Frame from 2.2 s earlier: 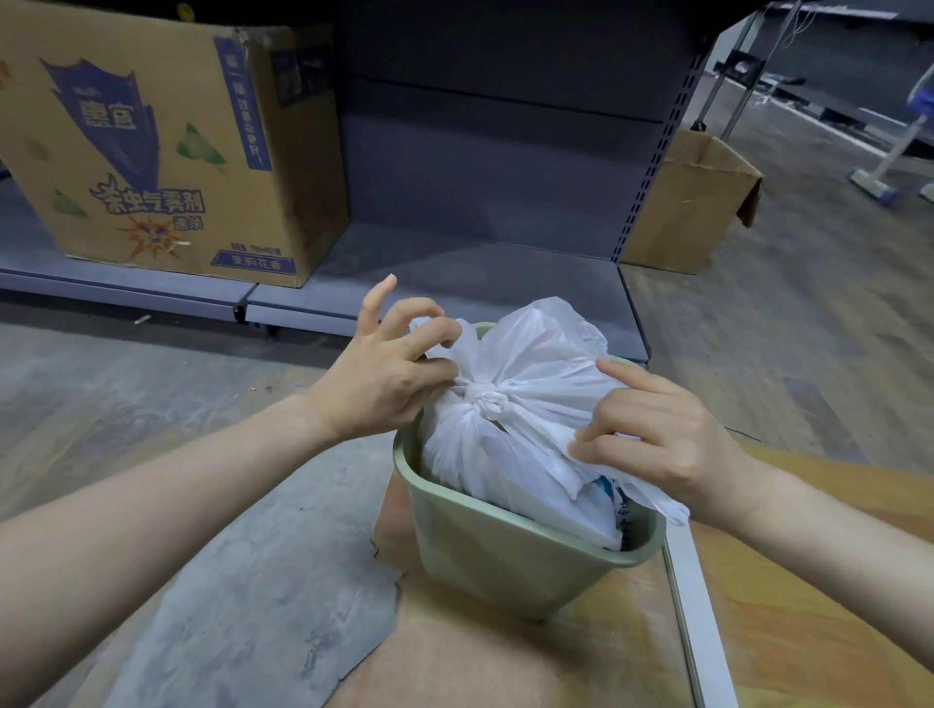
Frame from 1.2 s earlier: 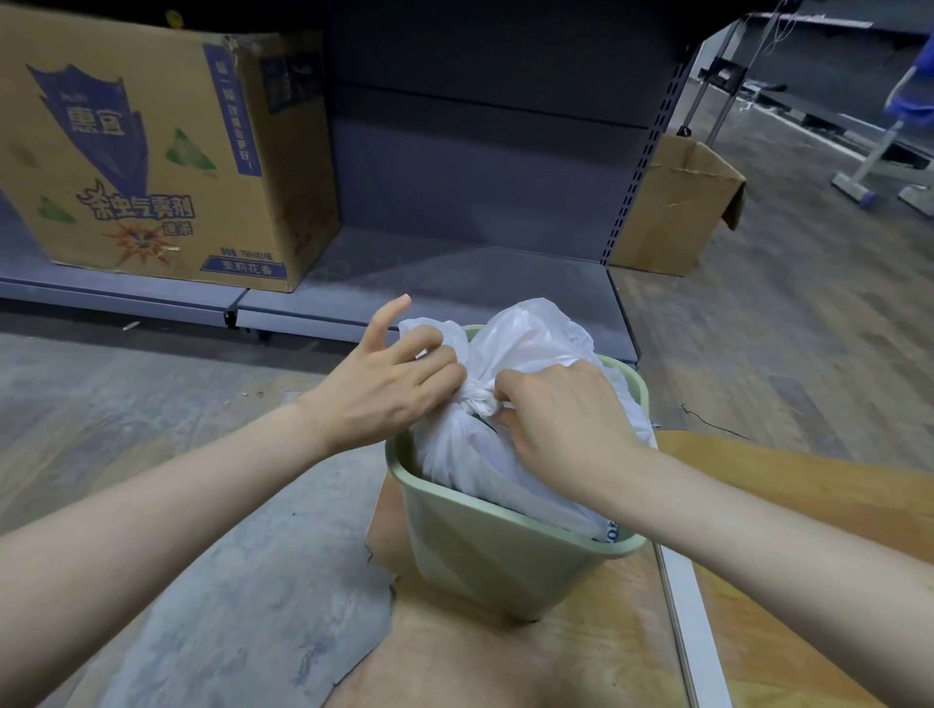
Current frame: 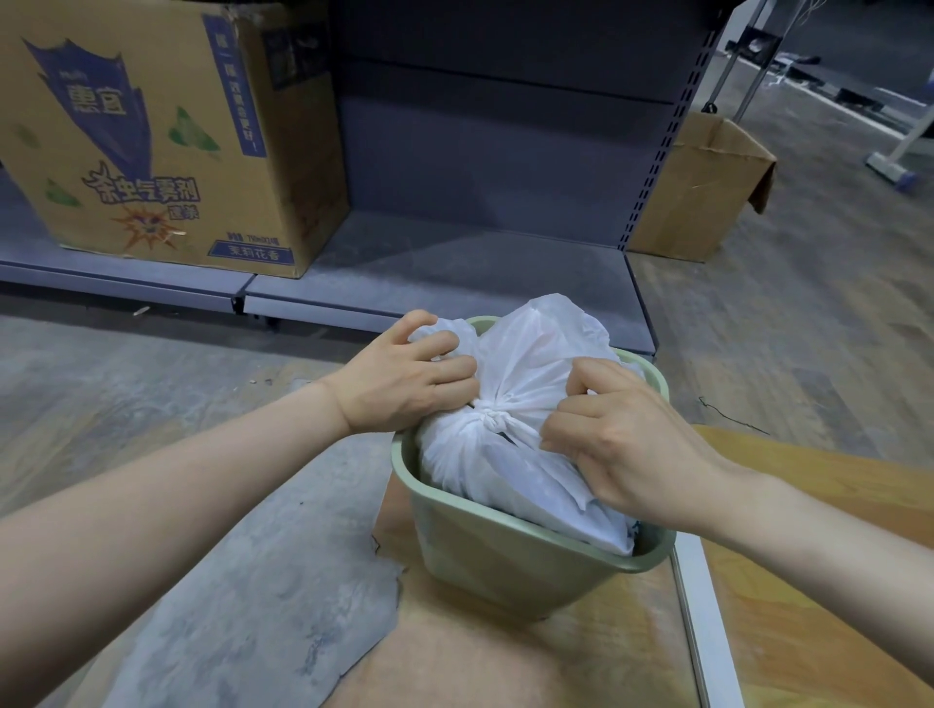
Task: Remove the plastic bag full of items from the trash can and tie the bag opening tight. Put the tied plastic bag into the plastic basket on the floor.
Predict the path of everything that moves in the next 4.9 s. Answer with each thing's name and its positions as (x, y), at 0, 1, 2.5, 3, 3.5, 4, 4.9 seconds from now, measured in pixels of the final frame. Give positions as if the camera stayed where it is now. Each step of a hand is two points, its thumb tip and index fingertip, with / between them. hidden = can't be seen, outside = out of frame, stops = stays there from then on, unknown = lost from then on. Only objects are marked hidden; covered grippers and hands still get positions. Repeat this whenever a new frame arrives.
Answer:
filled white plastic bag with blue print: (521, 426) (524, 435) (632, 264) hidden hidden hidden hidden
left hand: (447, 354)/(453, 375) (454, 520)/(432, 469) (481, 361)/(453, 333) outside unknown
right hand: (583, 415)/(558, 445) (505, 415)/(459, 395) (629, 85)/(567, 151) unknown

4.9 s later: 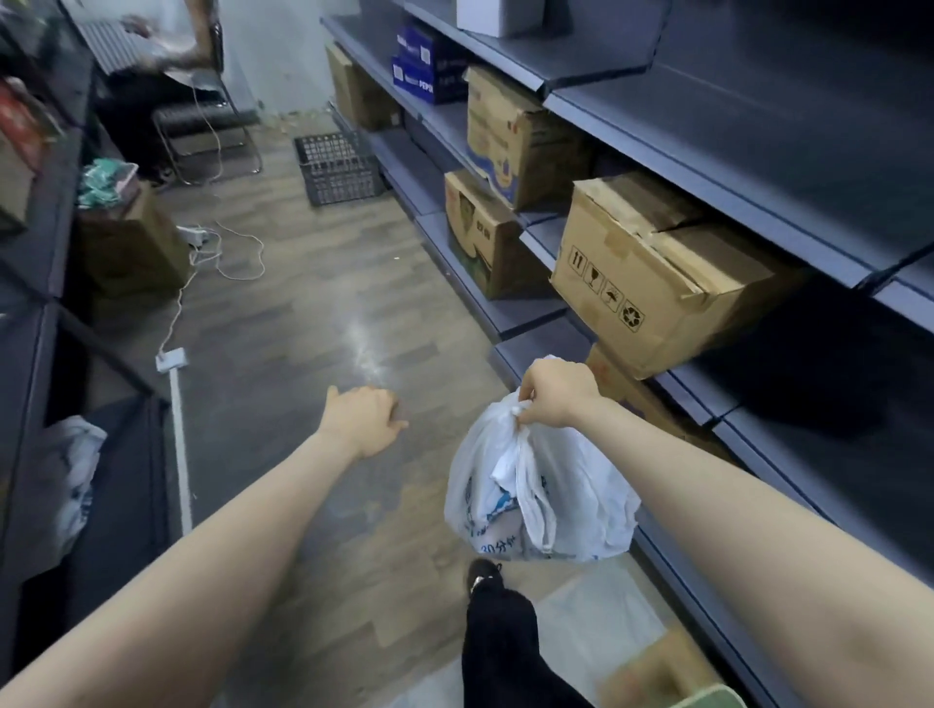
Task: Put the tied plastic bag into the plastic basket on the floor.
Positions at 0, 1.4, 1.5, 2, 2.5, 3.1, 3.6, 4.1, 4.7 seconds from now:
filled white plastic bag with blue print: (540, 482) (390, 212) (383, 200) (356, 158) (324, 121) (322, 102) (322, 87) (315, 96) (333, 145)
left hand: (404, 418)/(384, 417) (303, 162)/(299, 155) (302, 149)/(299, 143) (267, 133)/(263, 130) (247, 72)/(247, 64) (272, 53)/(274, 51) (282, 44)/(287, 45) (300, 55)/(308, 54) (320, 105)/(326, 104)
right hand: (520, 411)/(525, 407) (369, 141)/(369, 139) (362, 133)/(361, 122) (338, 99)/(333, 89) (311, 66)/(305, 58) (313, 53)/(310, 44) (317, 44)/(313, 34) (321, 60)/(319, 52) (339, 114)/(337, 113)

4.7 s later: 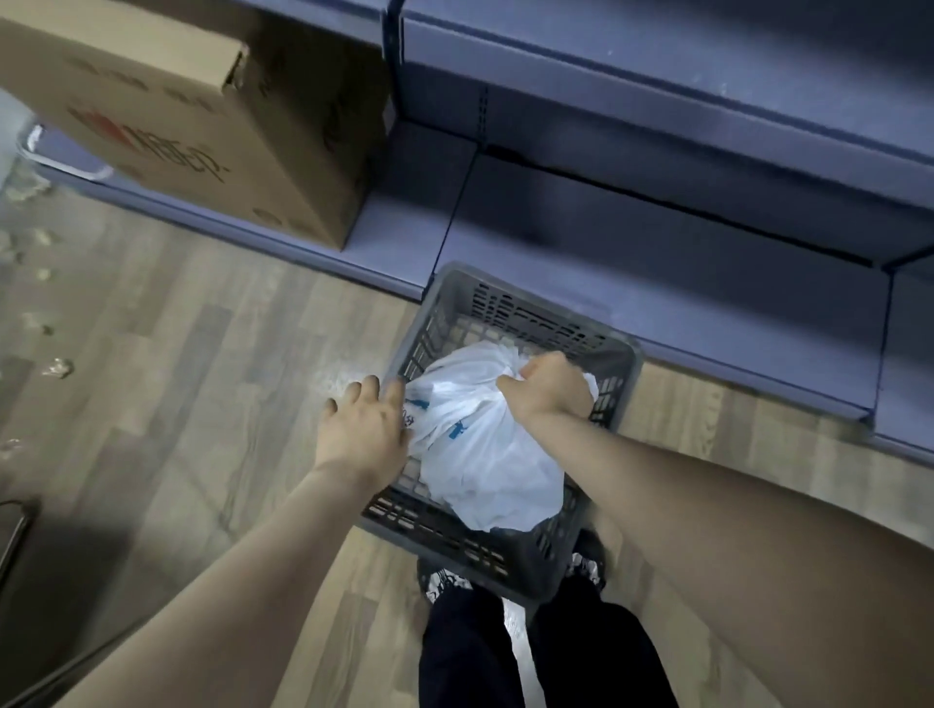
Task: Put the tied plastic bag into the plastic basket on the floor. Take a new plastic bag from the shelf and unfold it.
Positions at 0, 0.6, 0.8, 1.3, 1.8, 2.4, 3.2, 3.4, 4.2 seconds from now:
filled white plastic bag with blue print: (485, 435) (528, 420) (533, 404) (517, 419) (505, 426) (507, 438) (507, 438) (507, 438) hidden
left hand: (411, 417)/(396, 373) (455, 415)/(447, 376) (453, 414)/(447, 373) (472, 415)/(466, 371) (467, 432)/(462, 386) (501, 436)/(484, 377) (769, 509)/(777, 386) outside unknown
right hand: (508, 378)/(521, 394) (569, 363)/(572, 379) (577, 333)/(576, 348) (554, 381)/(573, 388) (560, 441)/(557, 432) (607, 445)/(606, 432) outside outside unknown

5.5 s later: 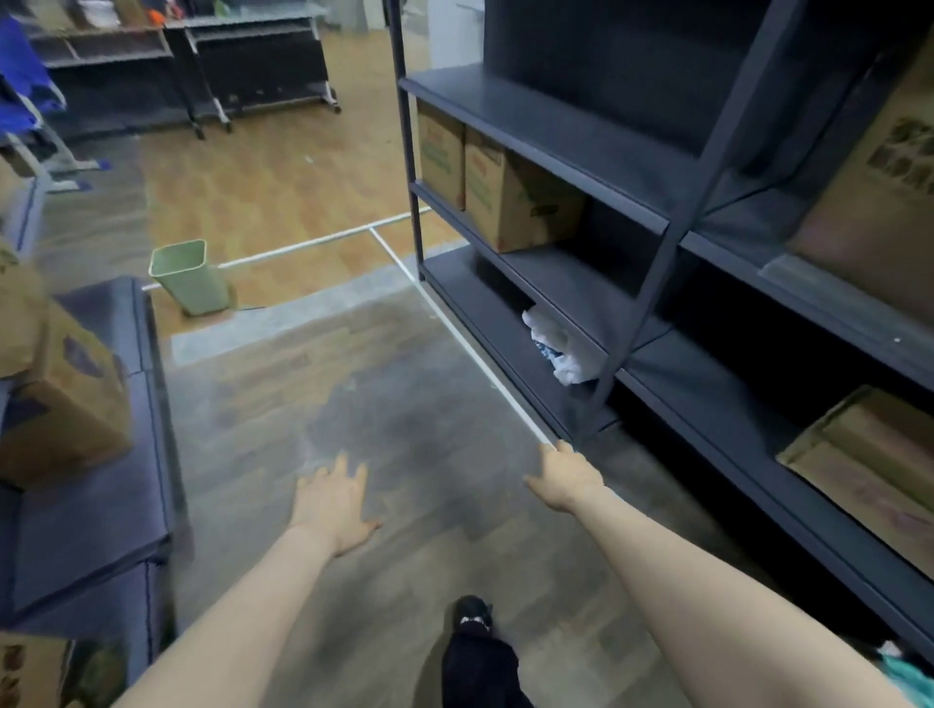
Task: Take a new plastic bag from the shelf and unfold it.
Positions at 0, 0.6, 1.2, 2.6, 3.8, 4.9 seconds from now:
empty plain white plastic bag: (563, 346) (563, 346) (563, 346) (563, 346) (524, 340) (498, 347)
left hand: (389, 514)/(367, 456) (407, 326)/(393, 304) (411, 286)/(405, 274) (475, 356)/(482, 340) (493, 359)/(507, 332) (467, 342)/(474, 317)
right hand: (524, 475)/(543, 458) (508, 321)/(526, 315) (496, 301)/(512, 296) (555, 361)/(567, 341) (540, 372)/(534, 352) (519, 347)/(506, 337)

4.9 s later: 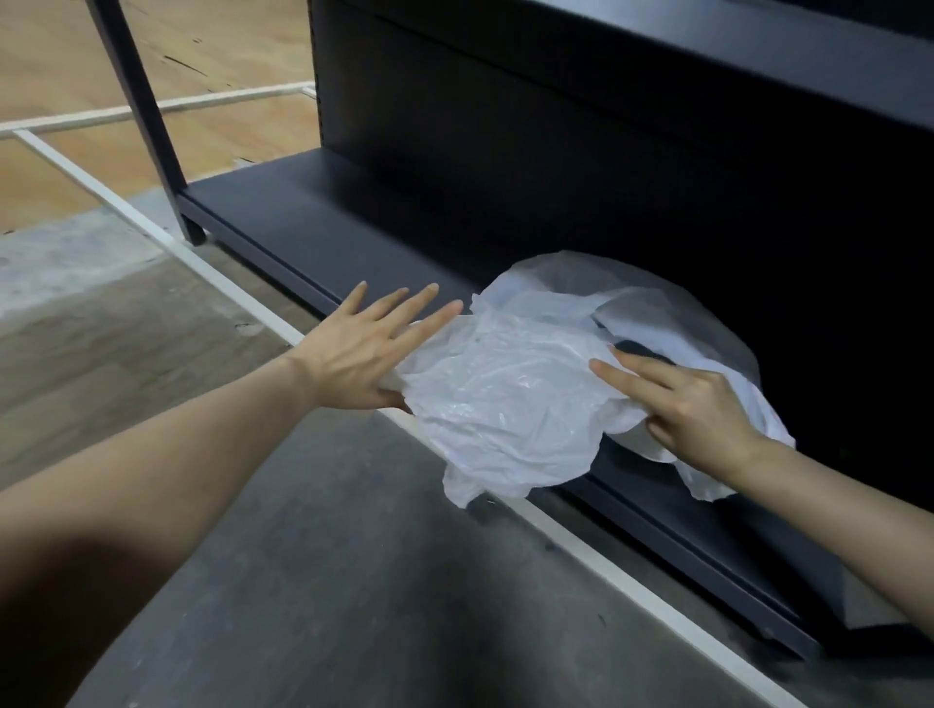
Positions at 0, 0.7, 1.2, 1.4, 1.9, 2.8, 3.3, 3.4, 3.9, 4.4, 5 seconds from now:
empty plain white plastic bag: (514, 391) (178, 297) hidden hidden hidden hidden hidden hidden hidden hidden hidden
left hand: (415, 399)/(450, 299) (74, 408)/(43, 234) unknown
right hand: (661, 393)/(590, 361) (369, 316)/(301, 284) unknown

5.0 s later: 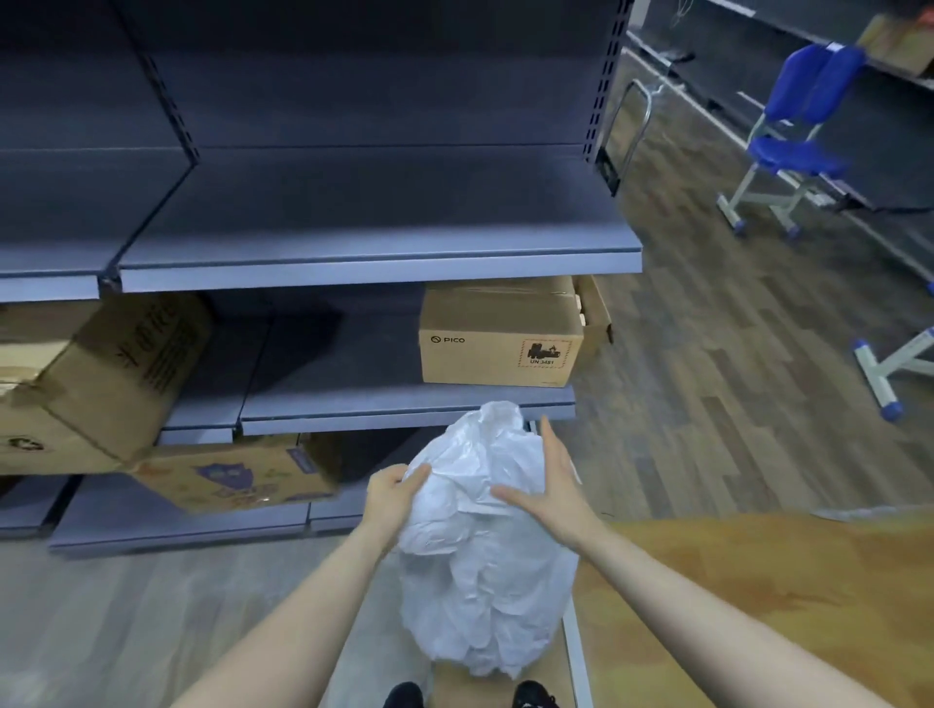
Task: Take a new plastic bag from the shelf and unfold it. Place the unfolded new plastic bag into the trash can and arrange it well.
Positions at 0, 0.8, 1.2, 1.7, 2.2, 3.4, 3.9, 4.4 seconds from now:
empty plain white plastic bag: (482, 540) (483, 485) (459, 466) (479, 449) (459, 495) (457, 577) (437, 577) (454, 564)
left hand: (427, 472)/(404, 487) (372, 415)/(394, 420) (466, 589)/(410, 533) (425, 538)/(413, 480) (428, 492)/(426, 505) (411, 535)/(395, 548) (342, 517)/(353, 512) (385, 533)/(431, 507)
right hand: (485, 489)/(543, 418) (517, 488)/(498, 494) (491, 436)/(465, 428) (509, 394)/(483, 415) (410, 596)/(464, 503) (535, 513)/(504, 462) (537, 542)/(524, 450) (517, 526)/(497, 497)

